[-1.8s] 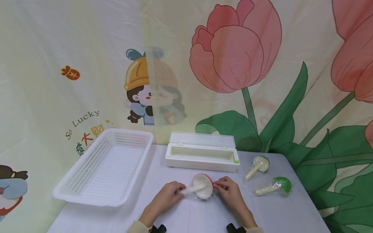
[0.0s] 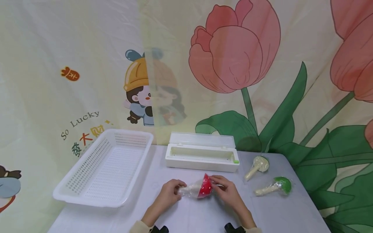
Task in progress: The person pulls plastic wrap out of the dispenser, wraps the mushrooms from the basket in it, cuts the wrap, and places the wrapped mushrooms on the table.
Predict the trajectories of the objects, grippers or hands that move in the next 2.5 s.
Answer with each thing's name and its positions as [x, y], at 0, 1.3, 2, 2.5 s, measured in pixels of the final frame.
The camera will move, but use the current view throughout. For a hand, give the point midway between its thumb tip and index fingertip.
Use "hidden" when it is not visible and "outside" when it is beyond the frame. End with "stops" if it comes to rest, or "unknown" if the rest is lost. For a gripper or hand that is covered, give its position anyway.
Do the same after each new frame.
red-capped mushroom in plastic wrap: [199, 188] [236, 186] [253, 181] hidden
left hand: [182, 193] [219, 196] [239, 193] unknown
right hand: [209, 182] [246, 179] [257, 172] unknown

